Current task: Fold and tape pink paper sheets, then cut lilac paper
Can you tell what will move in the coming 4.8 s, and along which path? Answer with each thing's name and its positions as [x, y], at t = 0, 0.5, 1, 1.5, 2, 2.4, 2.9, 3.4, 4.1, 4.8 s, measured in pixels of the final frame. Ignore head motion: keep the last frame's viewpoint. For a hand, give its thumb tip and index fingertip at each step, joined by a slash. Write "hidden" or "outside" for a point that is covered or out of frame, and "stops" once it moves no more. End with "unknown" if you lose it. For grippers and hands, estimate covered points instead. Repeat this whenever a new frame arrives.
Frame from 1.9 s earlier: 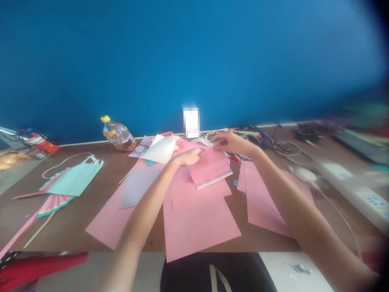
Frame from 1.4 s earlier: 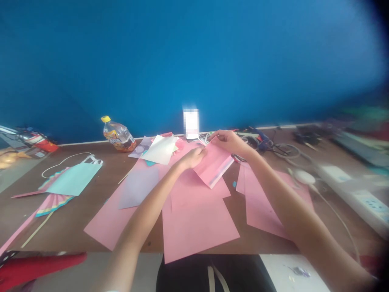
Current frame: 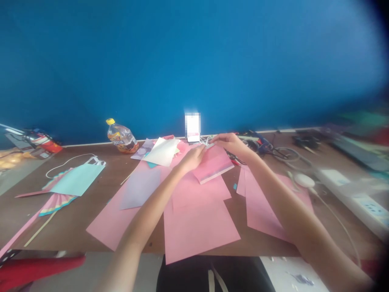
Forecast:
pink paper sheet with white tape strips: [213, 164] [216, 163] [214, 162] [214, 165] [213, 165] [213, 164] [216, 167] [221, 169] [220, 164] [219, 165]
left hand: [207, 148]/[208, 153] [209, 148]/[211, 155] [210, 148]/[211, 154] [210, 149]/[211, 154] [210, 150]/[209, 156] [208, 151]/[206, 158] [209, 155]/[209, 160] [206, 162]/[205, 164] [209, 164]/[214, 147] [212, 156]/[214, 142]
right hand: [214, 143]/[211, 144] [217, 141]/[214, 144] [217, 140]/[215, 142] [215, 144]/[216, 145] [215, 145]/[216, 146] [216, 145]/[215, 147] [216, 149]/[214, 152] [215, 150]/[214, 153] [217, 142]/[216, 139] [217, 143]/[211, 140]

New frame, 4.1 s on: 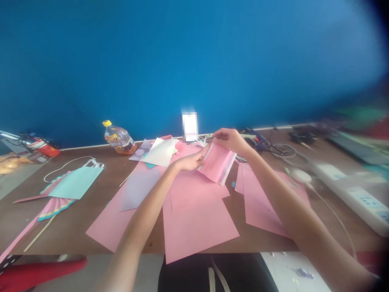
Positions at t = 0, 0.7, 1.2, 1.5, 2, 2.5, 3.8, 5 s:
pink paper sheet with white tape strips: [218, 162] [217, 163] [217, 163] [217, 163] [219, 164] [218, 162] [218, 161] [213, 170]
left hand: [207, 163]/[212, 146] [209, 155]/[211, 141] [209, 154]/[212, 141] [209, 155]/[212, 141] [209, 158]/[210, 141] [212, 159]/[211, 140] [204, 152]/[201, 161] unknown
right hand: [214, 141]/[213, 138] [214, 142]/[209, 139] [215, 141]/[210, 136] [215, 141]/[210, 139] [214, 140]/[210, 140] [215, 140]/[210, 134] [217, 139]/[215, 138] [209, 147]/[205, 147]

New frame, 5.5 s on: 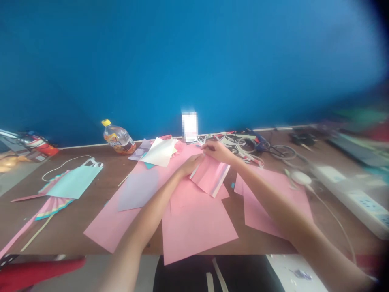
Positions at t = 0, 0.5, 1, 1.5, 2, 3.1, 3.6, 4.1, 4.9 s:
pink paper sheet with white tape strips: [210, 174] [211, 173] [213, 173] [214, 170] [214, 171] [207, 172] [209, 171] [206, 165] [206, 164]
right hand: [204, 151]/[202, 151] [205, 149]/[206, 152] [208, 148]/[207, 149] [211, 147]/[211, 148] [211, 147]/[209, 146] [204, 149]/[206, 151] [207, 150]/[207, 149] unknown

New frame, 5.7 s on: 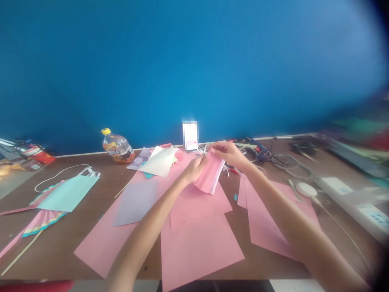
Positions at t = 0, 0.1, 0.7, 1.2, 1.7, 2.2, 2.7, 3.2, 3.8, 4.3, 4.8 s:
pink paper sheet with white tape strips: [210, 172] [211, 172] [216, 169] [216, 170] [215, 169] [220, 164] [219, 170] [214, 170] [214, 171] [213, 174] [220, 173]
left hand: [209, 155]/[212, 161] [209, 156]/[213, 160] [213, 166]/[212, 163] [214, 162]/[212, 165] [210, 157]/[207, 166] [213, 169]/[214, 158] [216, 166]/[216, 167] [208, 160]/[206, 166] [208, 159]/[206, 166] [212, 160]/[208, 169] [215, 170]/[212, 171]
right hand: [212, 150]/[207, 150] [212, 150]/[208, 150] [214, 147]/[212, 149] [215, 146]/[214, 148] [215, 146]/[213, 149] [221, 143]/[219, 147] [216, 146]/[214, 150] [213, 149]/[213, 151] [214, 151]/[212, 151] unknown

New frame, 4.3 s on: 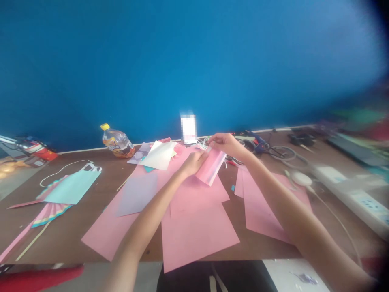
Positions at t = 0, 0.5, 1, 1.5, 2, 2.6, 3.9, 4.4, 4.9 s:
pink paper sheet with white tape strips: [210, 166] [217, 165] [221, 162] [219, 163] [214, 165] [211, 168] [215, 166] [220, 161] [216, 161]
left hand: [209, 152]/[206, 161] [212, 163]/[210, 164] [216, 173]/[220, 156] [215, 163]/[217, 156] [210, 150]/[211, 153] [216, 153]/[217, 155] [216, 160]/[215, 148] [214, 172]/[220, 154] [216, 157]/[219, 152]

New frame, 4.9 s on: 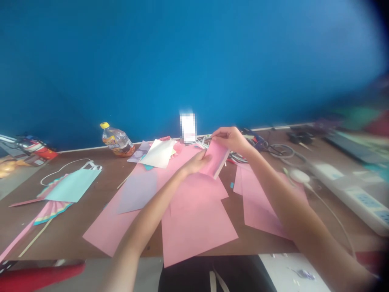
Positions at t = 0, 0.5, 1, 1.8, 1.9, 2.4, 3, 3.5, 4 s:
left hand: [214, 155]/[217, 150] [207, 155]/[210, 153] unknown
right hand: [213, 138]/[212, 139] [214, 146]/[211, 146] [218, 144]/[214, 146] [215, 148]/[213, 150] [216, 148]/[214, 150] [216, 144]/[214, 146] [215, 140]/[213, 142] [213, 144]/[210, 146] [212, 147]/[211, 149]

